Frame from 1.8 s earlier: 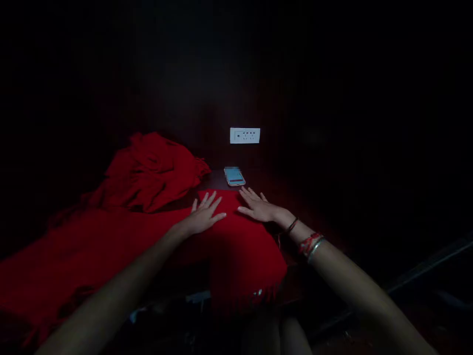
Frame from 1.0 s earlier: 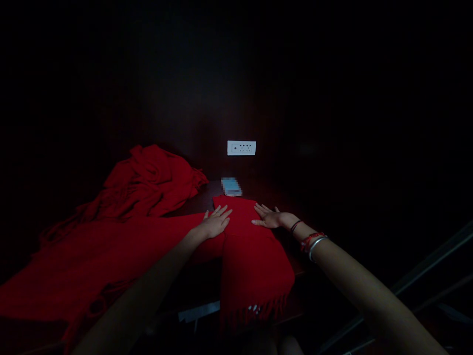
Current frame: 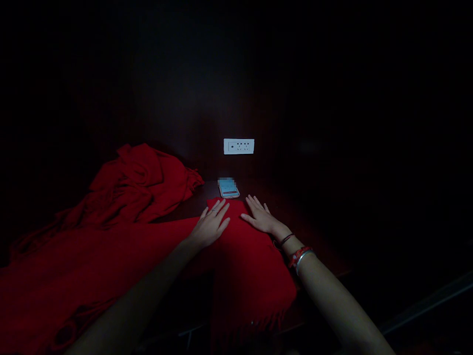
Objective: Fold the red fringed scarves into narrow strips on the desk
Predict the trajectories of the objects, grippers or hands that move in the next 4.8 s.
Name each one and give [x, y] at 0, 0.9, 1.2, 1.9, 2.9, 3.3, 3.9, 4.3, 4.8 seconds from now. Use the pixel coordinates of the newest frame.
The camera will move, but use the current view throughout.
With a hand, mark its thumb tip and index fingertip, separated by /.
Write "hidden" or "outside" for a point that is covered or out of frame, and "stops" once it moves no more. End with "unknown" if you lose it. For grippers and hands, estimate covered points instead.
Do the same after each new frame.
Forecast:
left hand: [227, 221]/[229, 207] [227, 223]/[225, 213] [224, 222]/[218, 210] [224, 221]/[215, 209] [241, 247]/[246, 228] [216, 237]/[222, 235] [222, 239]/[219, 242] [219, 244]/[227, 236] [220, 243]/[229, 236]
right hand: [243, 215]/[246, 199] [241, 220]/[245, 207] [231, 216]/[230, 205] [240, 212]/[240, 203] [273, 243]/[268, 237] [269, 237]/[259, 220] [252, 238]/[242, 226] [251, 237]/[243, 225] [253, 232]/[246, 218]

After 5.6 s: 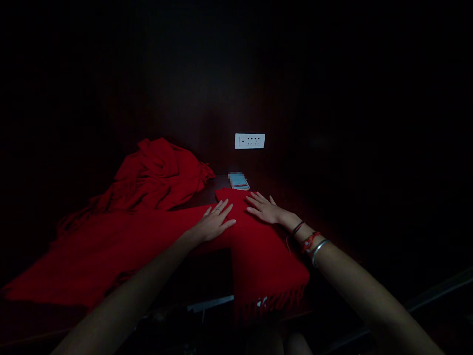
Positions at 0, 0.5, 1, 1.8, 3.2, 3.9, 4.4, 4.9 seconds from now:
long red fringed scarf strip: [126, 245] [126, 245] [126, 245] [126, 245] [139, 242] [223, 203] [286, 199] [299, 186]
left hand: [235, 222]/[233, 206] [232, 223]/[228, 206] [232, 228]/[228, 231] [228, 230]/[222, 227] [92, 217]/[85, 215] [207, 183]/[209, 174] [220, 199]/[221, 192] [226, 202]/[227, 195]
right hand: [247, 208]/[245, 198] [246, 207]/[247, 197] [236, 217]/[231, 210] unknown

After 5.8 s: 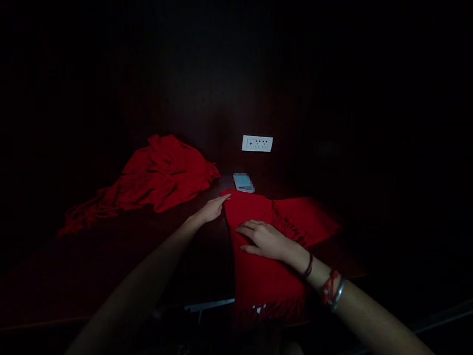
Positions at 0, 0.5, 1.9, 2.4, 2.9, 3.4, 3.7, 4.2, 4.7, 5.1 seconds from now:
long red fringed scarf strip: [294, 219] [294, 219] [169, 230] [155, 236] [153, 235] [152, 244] [155, 240] [155, 245] [145, 250] [139, 251]
left hand: [222, 205]/[233, 195] [222, 207]/[232, 194] [152, 208]/[156, 197] [231, 227]/[227, 214] [233, 225]/[225, 212] [234, 249]/[228, 227] [228, 237]/[224, 219] [240, 256]/[232, 230] [217, 260]/[211, 229] [198, 246]/[202, 217]
right hand: [242, 245]/[235, 230] [239, 253]/[235, 249] [233, 208]/[229, 202] [263, 208]/[270, 200] [265, 197]/[264, 196] [264, 200]/[264, 194] [228, 214]/[237, 210] [254, 193]/[253, 194] [232, 211]/[228, 205] [235, 214]/[234, 204]

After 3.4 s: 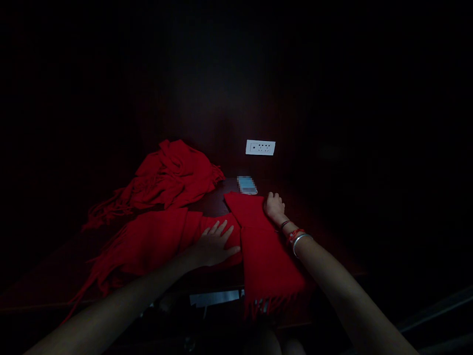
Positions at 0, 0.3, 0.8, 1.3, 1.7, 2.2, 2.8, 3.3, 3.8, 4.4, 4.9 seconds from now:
folded red fringed scarf: [269, 248] [269, 252] [267, 251] [264, 253] [264, 253] [263, 253] [267, 236] [269, 247] stops
long red fringed scarf strip: [166, 239] [167, 236] [168, 240] [159, 245] [152, 246] [158, 234] [158, 234] [158, 234] [166, 233] [236, 198] [297, 210]
left hand: [239, 247]/[233, 226] [233, 235]/[229, 219] [244, 253]/[237, 229] [223, 256]/[217, 228] [206, 243]/[208, 216] [231, 214]/[228, 204] [237, 191]/[240, 183] [236, 220]/[230, 209] [170, 234]/[162, 211] [235, 171]/[236, 156] [236, 198]/[240, 194]
right hand: [267, 201]/[268, 196] [233, 214]/[242, 210] [257, 195]/[256, 196] [236, 211]/[233, 206] [239, 215]/[239, 205] [256, 205]/[258, 195] [273, 198]/[271, 187] [253, 213]/[251, 204] [253, 212]/[252, 204] [237, 185]/[235, 174] [304, 198]/[304, 194]

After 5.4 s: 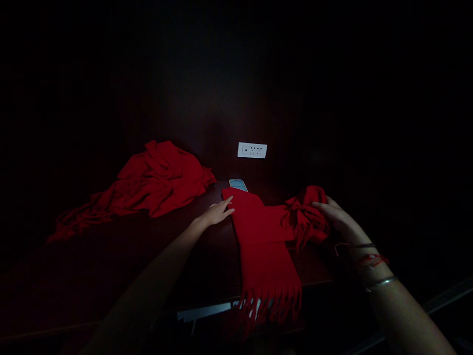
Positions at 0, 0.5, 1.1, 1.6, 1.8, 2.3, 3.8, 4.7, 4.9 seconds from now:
folded red fringed scarf: [265, 250] [265, 250] [263, 250] [262, 252] [262, 252] [257, 250] [252, 254] [248, 254] [245, 253]
long red fringed scarf strip: [299, 217] [297, 224] [297, 224] [297, 224] [297, 224] [297, 224] [286, 223] stops
left hand: [234, 210]/[233, 196] [230, 208]/[232, 200] [234, 240]/[244, 232] [228, 232]/[235, 233] [228, 232]/[237, 232] [235, 246]/[239, 234] [227, 248]/[228, 249] [217, 208]/[228, 201] [216, 209]/[227, 201]
right hand: [309, 203]/[309, 196] [243, 238]/[238, 223] [259, 229]/[252, 227] [254, 240]/[242, 229] [261, 239]/[252, 232] [258, 239]/[252, 228] [263, 243]/[259, 243] [220, 249]/[214, 248] [216, 256]/[208, 258]

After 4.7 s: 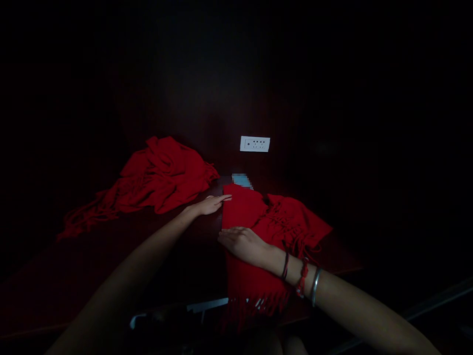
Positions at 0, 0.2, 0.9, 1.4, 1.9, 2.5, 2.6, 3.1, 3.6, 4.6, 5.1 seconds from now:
folded red fringed scarf: [254, 248] [252, 248] [253, 245] [264, 242] stops
long red fringed scarf strip: [288, 221] [288, 221] [288, 221] [288, 221] [288, 221] [288, 221] [288, 221] [296, 215] [309, 211] stops
left hand: [222, 203]/[232, 196] [221, 205]/[231, 197] [218, 256]/[237, 263] [228, 243]/[241, 255] [230, 220]/[230, 209] [230, 213]/[228, 203] [231, 211]/[229, 199] [223, 203]/[232, 199] [228, 204]/[233, 195] [234, 215]/[243, 210] [237, 225]/[240, 212]
right hand: [226, 244]/[220, 244] [223, 252]/[215, 253] [251, 246]/[235, 230] [261, 237]/[246, 231] [260, 243]/[243, 234] [260, 241]/[250, 227] [264, 220]/[257, 209] [294, 201]/[288, 197] [261, 205]/[258, 196] [263, 198]/[259, 192] [259, 203]/[258, 190]

